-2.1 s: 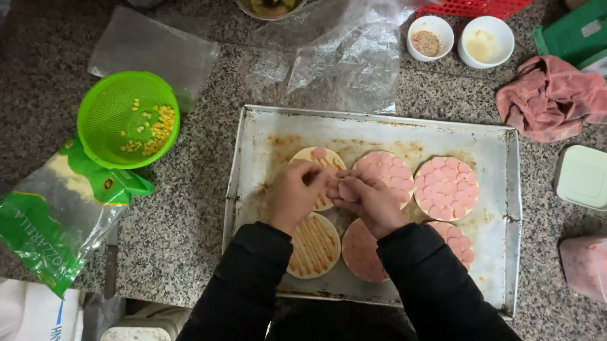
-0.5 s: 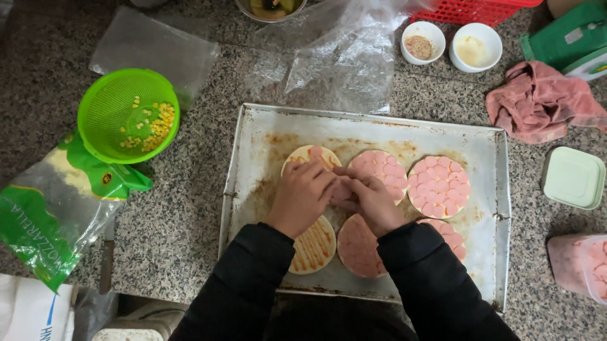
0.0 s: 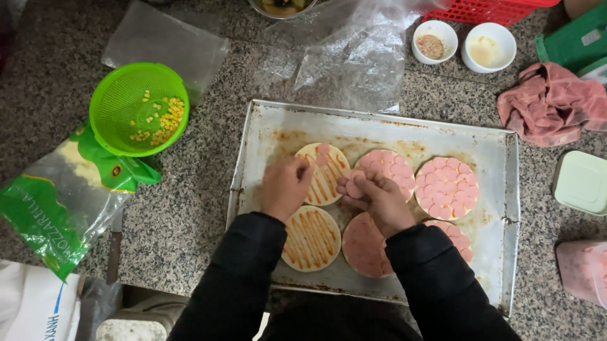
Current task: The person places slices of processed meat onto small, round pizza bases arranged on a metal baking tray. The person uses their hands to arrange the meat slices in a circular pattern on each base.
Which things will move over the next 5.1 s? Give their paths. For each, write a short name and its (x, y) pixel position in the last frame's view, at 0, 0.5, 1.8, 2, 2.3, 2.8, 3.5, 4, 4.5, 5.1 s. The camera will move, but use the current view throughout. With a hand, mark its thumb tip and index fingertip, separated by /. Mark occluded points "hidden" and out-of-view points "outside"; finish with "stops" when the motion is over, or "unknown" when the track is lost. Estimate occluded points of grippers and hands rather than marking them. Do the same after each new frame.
handful of pink meat slices: (356, 185) (357, 188) (351, 197) (359, 193) (360, 193) (363, 193) (359, 193) (353, 188) (349, 192) (361, 195)
round pink meat slice: (309, 166) (320, 169) stops
round pink meat slice: hidden hidden (342, 190) (298, 177) (317, 182) (319, 181) hidden hidden hidden (319, 183)
round pink meat slice: hidden hidden hidden hidden hidden hidden hidden hidden (339, 189) (316, 196)
left hand: (312, 169)/(307, 170) (323, 170)/(313, 172) (347, 194)/(344, 192) (302, 174)/(298, 176) (321, 188)/(313, 191) (323, 185)/(313, 194) (340, 188)/(330, 188) (352, 195)/(346, 196) (343, 192)/(339, 192) (320, 196)/(312, 202)
right hand: (354, 174)/(354, 179) (354, 176)/(355, 181) (342, 178)/(341, 187) (357, 175)/(355, 183) (365, 176)/(360, 182) (370, 178)/(366, 183) (365, 173)/(361, 185) (360, 176)/(364, 180) (352, 183)/(359, 185) (364, 184)/(367, 188)

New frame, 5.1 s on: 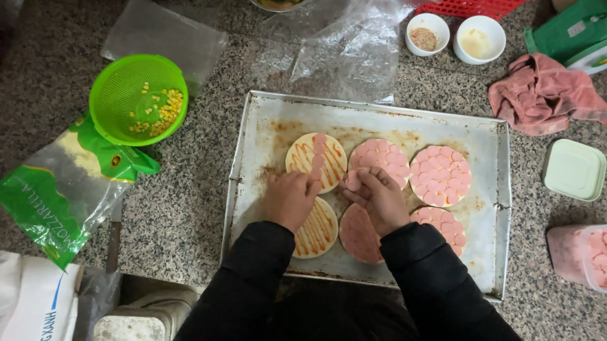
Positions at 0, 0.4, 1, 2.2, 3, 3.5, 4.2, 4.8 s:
handful of pink meat slices: (357, 181) (349, 187) (342, 178) (348, 163) (335, 167) (341, 167) (339, 166) (332, 171)
round pink meat slice: hidden hidden hidden hidden (326, 156) (298, 142) stops
left hand: (317, 184)/(309, 190) (322, 183)/(315, 185) (296, 152)/(292, 156) (310, 129)/(302, 137) (328, 155)/(323, 157) (307, 136)/(297, 143) (301, 134)/(288, 149) (321, 158)/(317, 157)
right hand: (360, 170)/(362, 174) (351, 174)/(350, 178) (338, 169)/(336, 164) (353, 155)/(349, 160) (340, 158)/(337, 160) (346, 160)/(345, 160) (339, 165)/(338, 158) (331, 166)/(329, 160)

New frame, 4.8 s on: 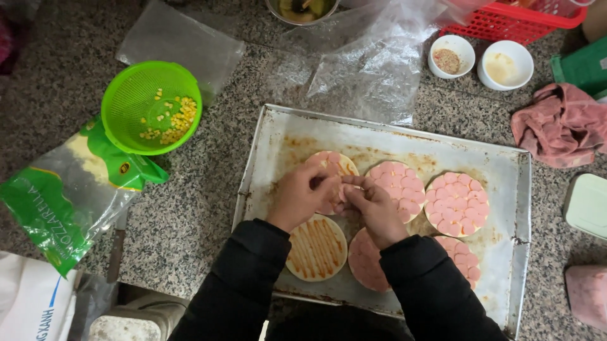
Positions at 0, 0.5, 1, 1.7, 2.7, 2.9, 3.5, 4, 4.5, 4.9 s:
handful of pink meat slices: (346, 193) (350, 190) (344, 192) (338, 195) (334, 201) hidden hidden hidden hidden hidden
round pink meat slice: (336, 186) (306, 171) (305, 170) (304, 171) (304, 171) (304, 171) (304, 171) (304, 171) hidden hidden
round pink meat slice: hidden hidden hidden hidden (326, 198) (301, 189) (304, 185) (302, 184) hidden hidden
left hand: (337, 181)/(332, 179) (313, 169)/(306, 171) (309, 166)/(296, 176) (287, 178)/(283, 176) (329, 202)/(322, 204) (304, 193)/(300, 195) (308, 193)/(299, 198) (296, 193)/(291, 194) (357, 233)/(356, 234) (455, 298)/(459, 293)
right hand: (346, 188)/(344, 181) (350, 190)/(349, 185) (345, 191)/(345, 187) (340, 195)/(339, 184) (334, 200)/(330, 194) (335, 200)/(331, 195) (348, 194)/(341, 194) (361, 196)/(352, 196) (486, 259)/(477, 257) outside

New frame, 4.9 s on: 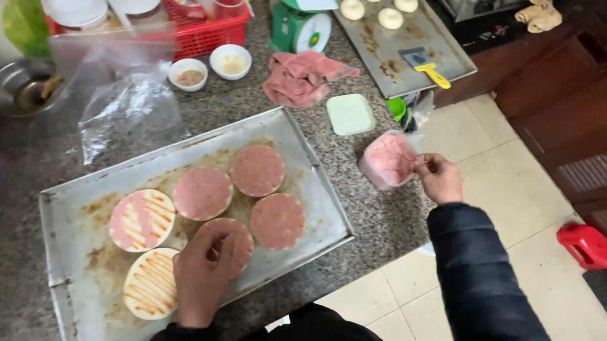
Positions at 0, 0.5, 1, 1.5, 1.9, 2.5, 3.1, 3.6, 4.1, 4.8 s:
handful of pink meat slices: hidden hidden (400, 163) (298, 197) (204, 239) (169, 245) (165, 231) (184, 230) (170, 234) (166, 242)
round pink meat slice: hidden hidden hidden hidden hidden (149, 248) (107, 250) (133, 249) (125, 249) hidden
left hand: (231, 240)/(237, 235) (284, 223)/(276, 230) (291, 217)/(286, 216) (276, 218)/(272, 207) (184, 249)/(184, 238) (148, 246)/(147, 244) (110, 249)/(110, 250) (135, 248)/(133, 256) (127, 242)/(122, 252) (142, 240)/(140, 239)
right hand: (413, 165)/(414, 165) (382, 173)/(394, 170) (395, 159)/(403, 162) (301, 183)/(287, 192) (198, 229)/(193, 226) (165, 235)/(161, 241) (156, 220)/(156, 228) (176, 217)/(178, 226) (166, 221)/(160, 230) (156, 229)/(157, 235)

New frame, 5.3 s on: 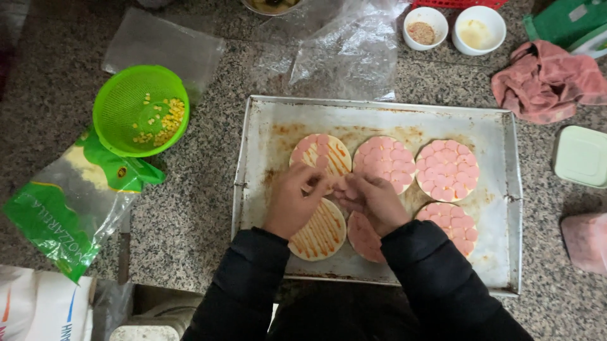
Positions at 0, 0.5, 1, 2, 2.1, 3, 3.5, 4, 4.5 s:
handful of pink meat slices: (347, 189) (357, 183) (357, 179) (351, 181) (351, 181) (341, 187) stops
round pink meat slice: (329, 182) (311, 146) stops
round pink meat slice: hidden hidden hidden hidden hidden (330, 179) (293, 173) (307, 173) (306, 171)
left hand: (328, 176)/(327, 179) (316, 150)/(312, 154) (309, 144)/(303, 152) (311, 158)/(304, 164) (310, 156)/(303, 164) (333, 178)/(329, 176) (297, 166)/(294, 169) (312, 170)/(304, 177) (312, 169)/(303, 174)
right hand: (347, 174)/(343, 181) (357, 170)/(351, 178) (361, 166)/(352, 172) (352, 173)/(345, 172) (351, 174)/(344, 169) (333, 187)/(329, 175) (343, 185)/(341, 172) (345, 185)/(345, 172) (351, 179)/(345, 170)

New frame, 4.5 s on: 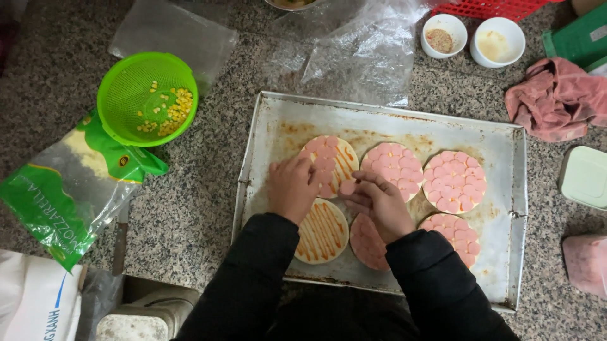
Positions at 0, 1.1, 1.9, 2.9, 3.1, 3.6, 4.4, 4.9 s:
round pink meat slice: hidden hidden (341, 187) (308, 158) (308, 158) hidden hidden hidden
round pink meat slice: hidden hidden hidden hidden hidden hidden (344, 182) (297, 168)
left hand: (321, 172)/(310, 176) (337, 184)/(340, 181) (342, 187)/(342, 184) (312, 156)/(306, 159) (311, 154)/(304, 161) (343, 182)/(341, 179) (347, 184)/(342, 182) (299, 162)/(294, 162)
right hand: (359, 185)/(354, 175) (348, 179)/(345, 187) (349, 179)/(349, 186) (361, 175)/(358, 178) (359, 175)/(356, 178) (351, 178)/(345, 181) (350, 174)/(345, 181) (359, 175)/(353, 190)

